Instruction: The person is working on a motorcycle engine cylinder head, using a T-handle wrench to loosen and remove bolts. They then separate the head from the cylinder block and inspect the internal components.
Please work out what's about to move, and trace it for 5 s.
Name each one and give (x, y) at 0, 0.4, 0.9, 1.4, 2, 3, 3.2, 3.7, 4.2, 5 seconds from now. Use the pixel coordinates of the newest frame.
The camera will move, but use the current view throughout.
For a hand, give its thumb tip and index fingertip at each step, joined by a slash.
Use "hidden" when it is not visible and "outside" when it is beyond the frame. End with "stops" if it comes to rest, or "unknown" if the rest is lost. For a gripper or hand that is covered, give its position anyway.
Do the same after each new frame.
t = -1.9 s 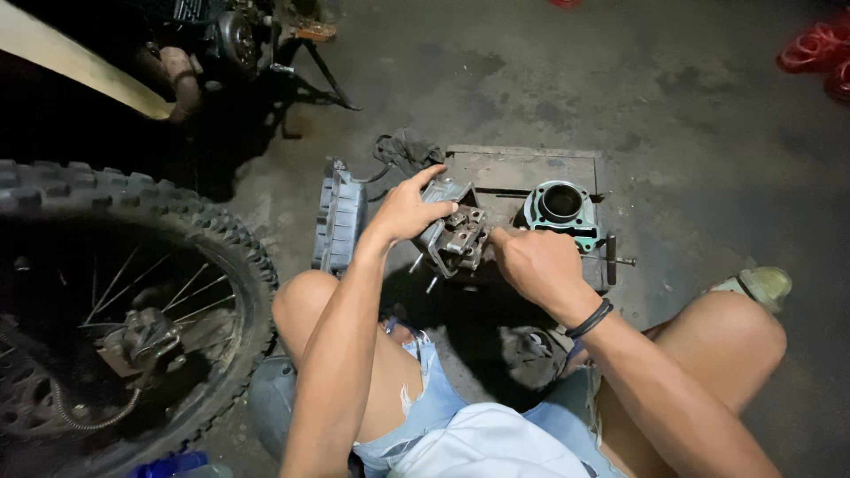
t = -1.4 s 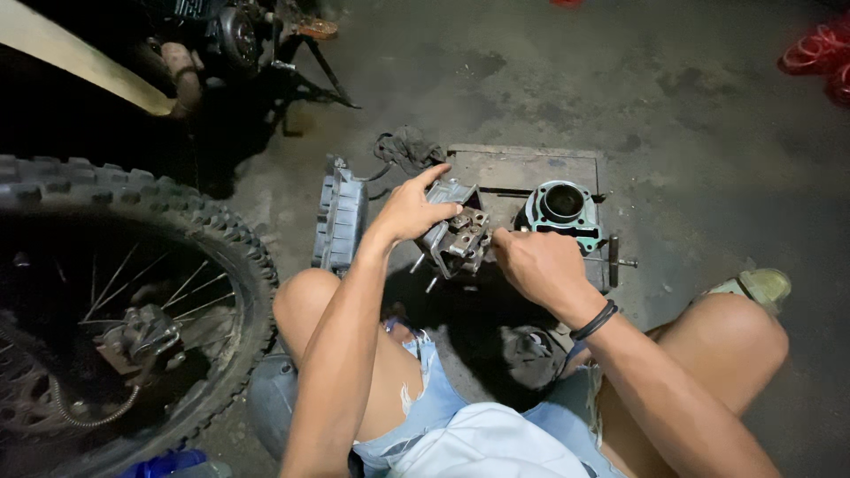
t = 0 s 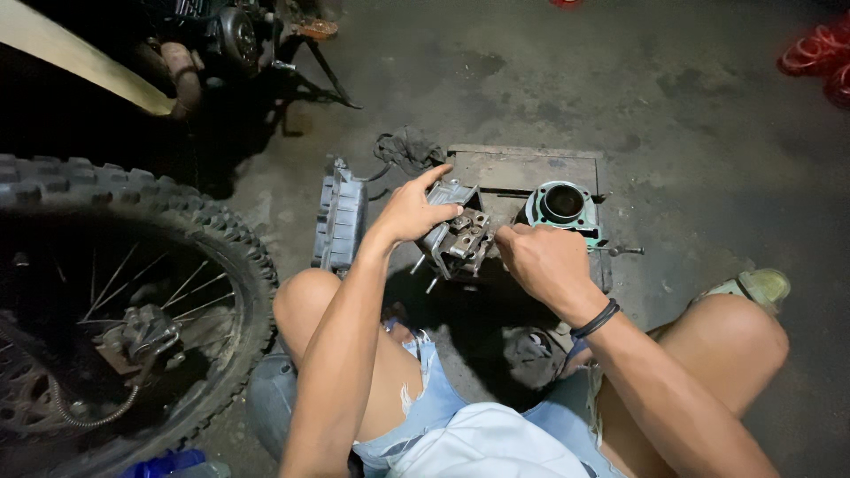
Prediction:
T-handle wrench: (607, 250) (607, 248) (611, 251) (612, 253) (608, 258) (654, 289) (653, 293) (634, 286) (621, 272) (625, 261)
left hand: (462, 212)/(451, 167) (463, 212)/(451, 168) (463, 211)/(452, 168) (463, 212)/(452, 167) (461, 210)/(451, 166) (468, 237)/(472, 173) (468, 235)/(468, 170) (479, 251)/(461, 184) (461, 258)/(445, 192) (459, 260)/(465, 193)
right hand: (506, 246)/(514, 250) (506, 250)/(515, 251) (509, 241)/(517, 249) (513, 240)/(520, 247) (516, 240)/(521, 245) (548, 257)/(552, 256) (548, 260)/(555, 259) (531, 253)/(529, 245) (519, 252)/(512, 246) (520, 248)/(517, 240)

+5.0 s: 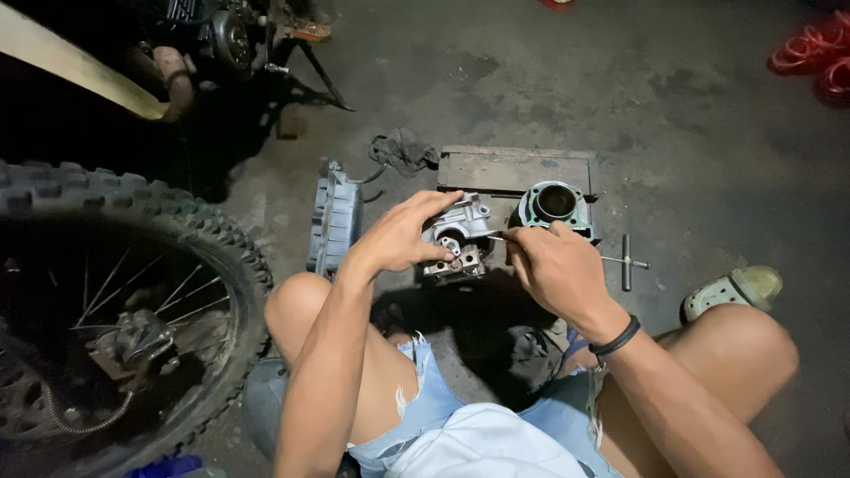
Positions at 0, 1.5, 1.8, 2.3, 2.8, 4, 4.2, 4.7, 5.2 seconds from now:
T-handle wrench: (616, 260) (601, 284) (602, 284) (599, 282) (601, 278) (602, 272) stops
left hand: (453, 261)/(458, 195) (461, 244)/(461, 193) (458, 241)/(461, 192) (459, 244)/(459, 192) stops
right hand: (513, 249)/(510, 241) (505, 254)/(510, 265) (504, 257)/(508, 264) (502, 256)/(508, 263) (504, 256)/(508, 263) (508, 252)/(508, 256) stops

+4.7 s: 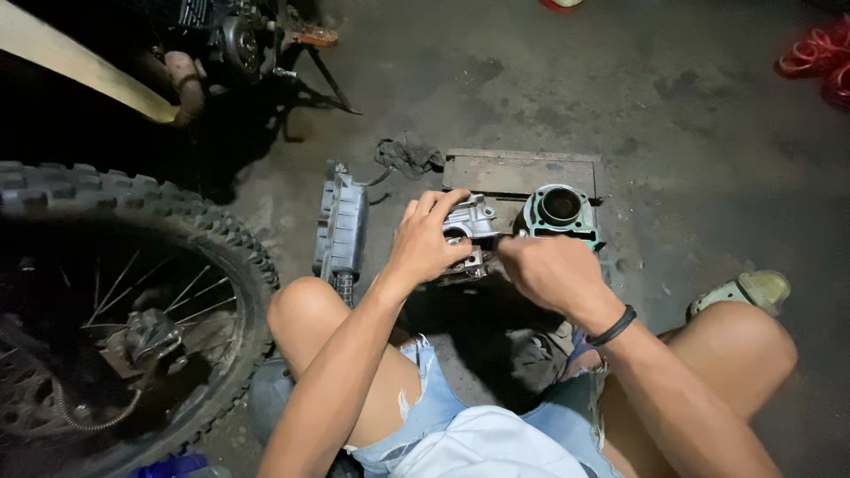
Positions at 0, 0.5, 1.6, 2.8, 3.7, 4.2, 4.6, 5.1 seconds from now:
T-handle wrench: (606, 275) (611, 274) (611, 285) (584, 314) (592, 302) (589, 302) (595, 299) (598, 295)
left hand: (465, 246)/(465, 195) (469, 250)/(468, 194) (467, 251)/(467, 197) (476, 218)/(469, 193) stops
right hand: (516, 262)/(518, 265) (513, 259)/(518, 259) (505, 261)/(519, 282) (496, 265)/(498, 275) (491, 266)/(506, 278) stops

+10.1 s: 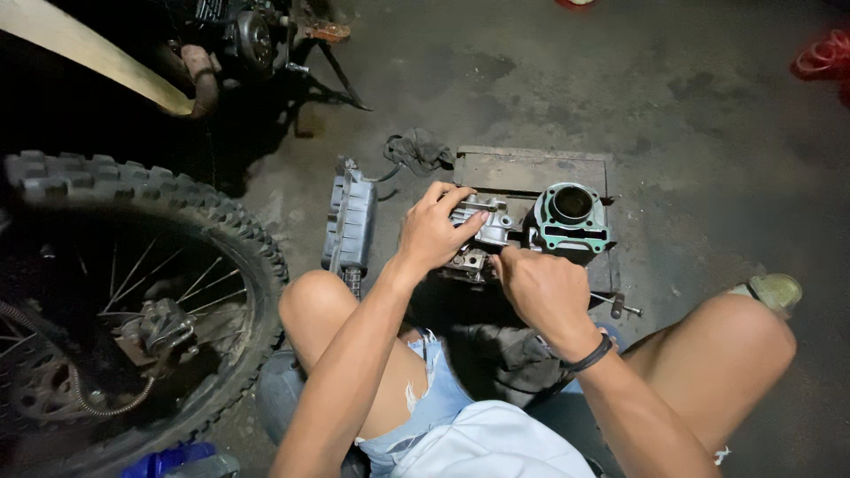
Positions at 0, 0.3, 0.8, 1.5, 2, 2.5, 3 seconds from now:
T-handle wrench: (606, 300) (605, 303) (602, 303) (598, 309) (594, 311) (599, 316) (602, 316)
left hand: (481, 219)/(474, 195) (482, 219)/(472, 196) (481, 219)/(472, 195) (482, 217)/(473, 196) (482, 217)/(473, 195) (469, 274)/(459, 189) (471, 277)/(459, 190)
right hand: (502, 263)/(517, 273) (501, 262)/(517, 276) (500, 262)/(515, 278) (498, 264)/(515, 280) (495, 271)/(510, 284) (497, 273)/(514, 288) (501, 272)/(519, 291)

